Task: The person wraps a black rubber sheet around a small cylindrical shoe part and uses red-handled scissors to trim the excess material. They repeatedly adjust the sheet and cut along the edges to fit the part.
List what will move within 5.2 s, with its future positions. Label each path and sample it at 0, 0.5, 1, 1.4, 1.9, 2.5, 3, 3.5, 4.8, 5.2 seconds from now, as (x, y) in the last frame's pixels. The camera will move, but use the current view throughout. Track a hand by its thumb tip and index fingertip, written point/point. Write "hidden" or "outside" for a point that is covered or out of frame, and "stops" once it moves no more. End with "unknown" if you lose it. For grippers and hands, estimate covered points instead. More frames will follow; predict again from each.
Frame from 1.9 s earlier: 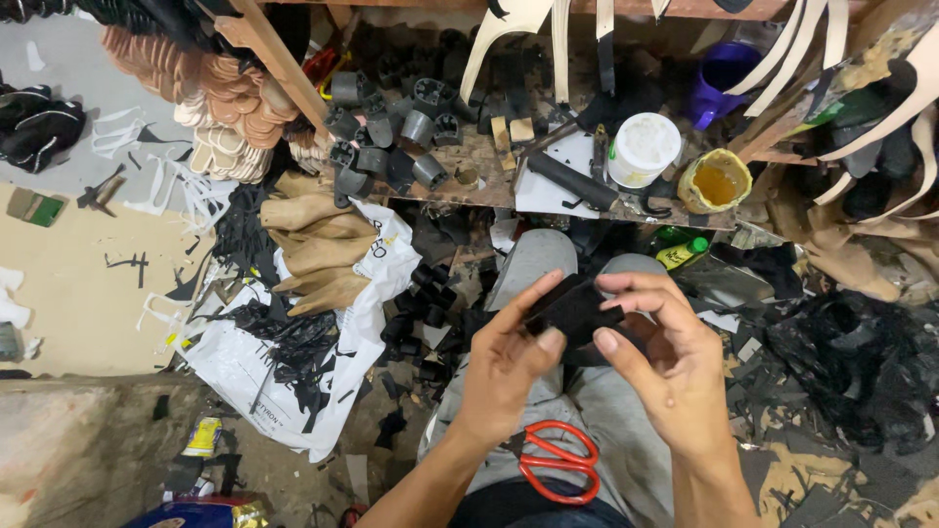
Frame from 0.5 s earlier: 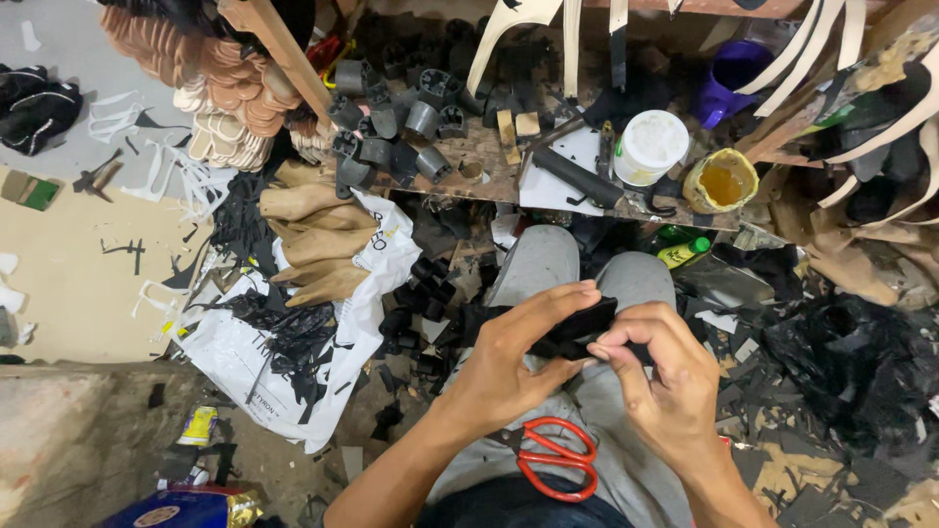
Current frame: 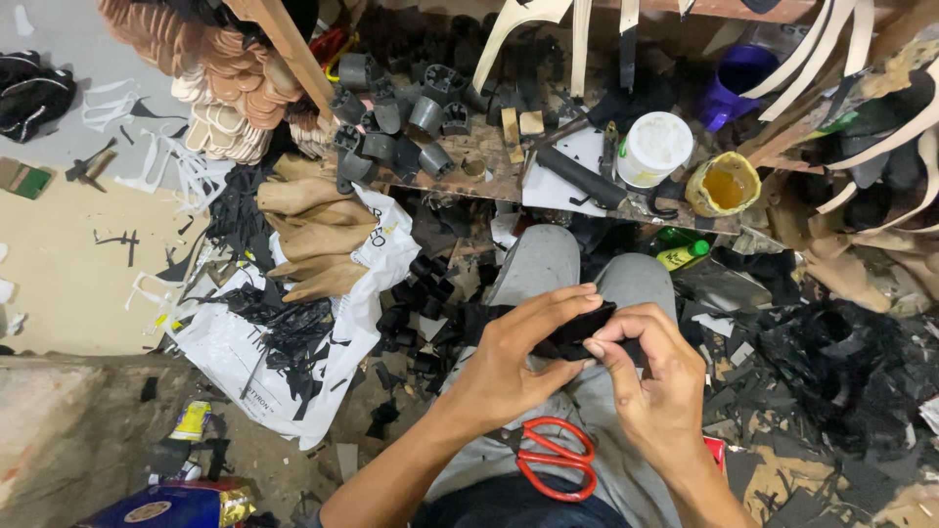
shoe heel wrapped in black rubber sheet: (575, 327) (574, 331) (605, 317) (595, 320) (590, 325) (576, 323) (558, 330) (566, 306) (532, 288) (483, 262)
left hand: (581, 367)/(596, 297) (586, 379)/(590, 306) (578, 359)/(553, 291) (571, 347)/(562, 333) (567, 339)/(558, 336) (568, 343)/(572, 302) (573, 363)/(567, 298) (566, 347)/(565, 286) (532, 294)/(534, 260) (486, 272)/(475, 242)
right hand: (595, 340)/(606, 335) (589, 341)/(590, 293) (607, 347)/(618, 293) (595, 347)/(607, 296) (591, 349)/(603, 303) (587, 347)/(589, 304) (593, 328)/(580, 288) (573, 328)/(572, 267) (601, 296)/(598, 288) (558, 469)/(540, 431)

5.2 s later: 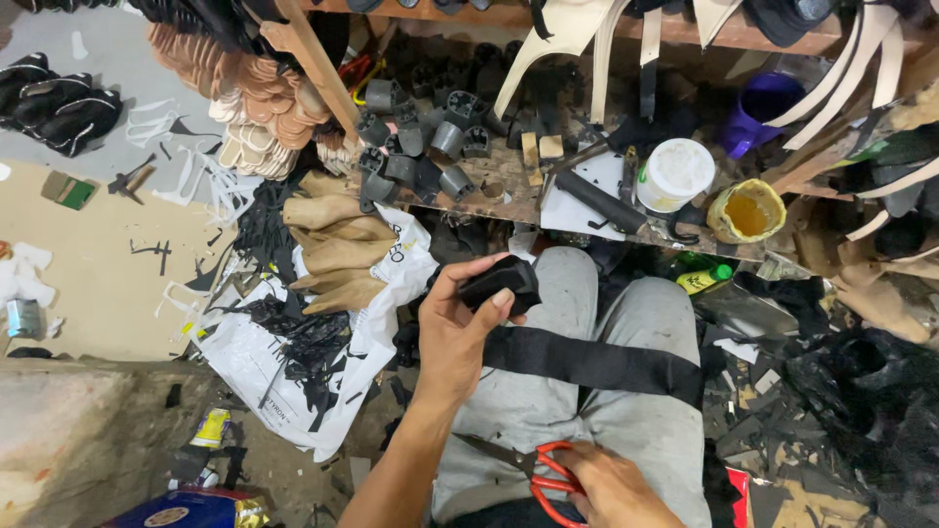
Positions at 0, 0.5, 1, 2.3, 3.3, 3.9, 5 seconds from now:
shoe heel wrapped in black rubber sheet: (500, 286) (495, 289) (557, 342) (510, 306) (521, 313) (519, 312) (531, 326)
red-handled scissors: (534, 468) (648, 394) (693, 328) (604, 378) (672, 354) (590, 381) (648, 350)
left hand: (503, 296)/(493, 266) (464, 293)/(471, 263) (565, 376)/(556, 314) (520, 330)/(490, 285) (475, 318)/(505, 278) (516, 323)/(520, 282) (493, 317)/(518, 284)
right hand: (573, 497)/(555, 457) (603, 429)/(629, 430) (599, 372)/(635, 352) (580, 411)/(606, 375) (606, 381)/(626, 377) (570, 421)/(612, 356) (612, 372)/(620, 379)

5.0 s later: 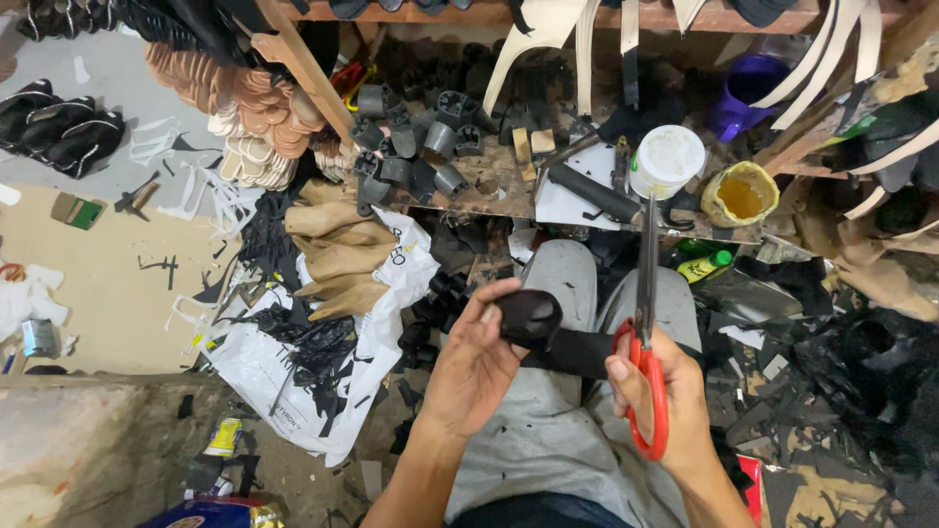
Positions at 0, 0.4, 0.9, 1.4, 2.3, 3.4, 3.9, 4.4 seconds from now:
shoe heel wrapped in black rubber sheet: (528, 317) (556, 337) (558, 344) (559, 372) (503, 307) (546, 332) (551, 339) (540, 319)
red-handled scissors: (644, 334) (685, 311) (699, 317) (650, 313) (567, 359) (659, 320) (663, 311) (653, 313)
left hand: (490, 310)/(514, 276) (567, 369)/(549, 296) (561, 382)/(552, 304) (563, 407)/(564, 341) (528, 331)/(487, 302) (554, 367)/(538, 310) (558, 370)/(546, 319) (534, 345)/(529, 302)
right hand: (613, 359)/(621, 366) (600, 346)/(631, 321) (605, 350)/(632, 326) (593, 358)/(615, 324) (542, 402)/(578, 347) (583, 364)/(622, 341) (596, 369)/(631, 339) (578, 365)/(618, 336)

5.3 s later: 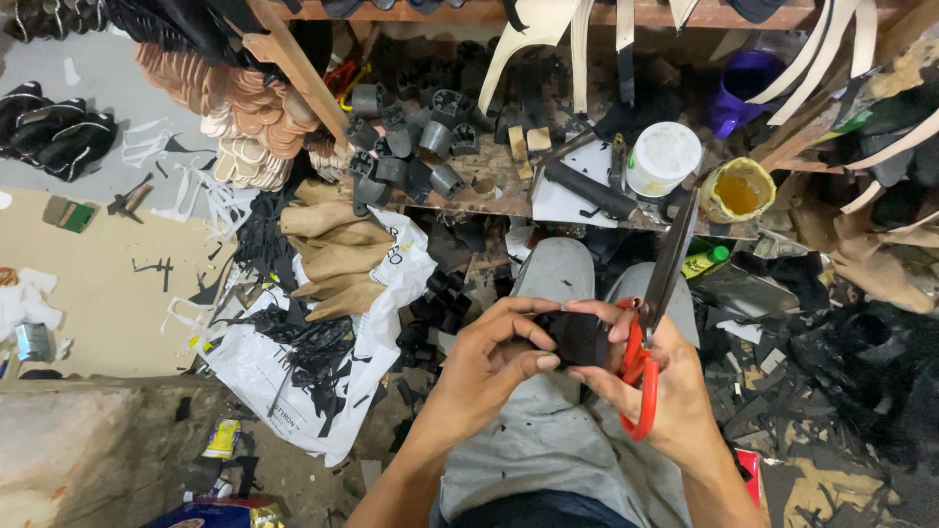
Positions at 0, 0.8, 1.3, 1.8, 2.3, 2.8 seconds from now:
shoe heel wrapped in black rubber sheet: (578, 337) (572, 348) (556, 336) (513, 318) (501, 321) (499, 321)
red-handled scissors: (648, 323) (634, 330) (643, 312) (599, 360) (583, 358) (583, 359)
left hand: (549, 363)/(548, 351) (546, 370)/(538, 364) (543, 379)/(528, 331) (523, 349)/(472, 273) (518, 347)/(458, 268) (526, 344)/(463, 283)
right hand: (585, 374)/(617, 340) (582, 377)/(607, 347) (573, 371)/(609, 335) (576, 396)/(610, 342) (560, 400)/(609, 353) (561, 400)/(606, 347)

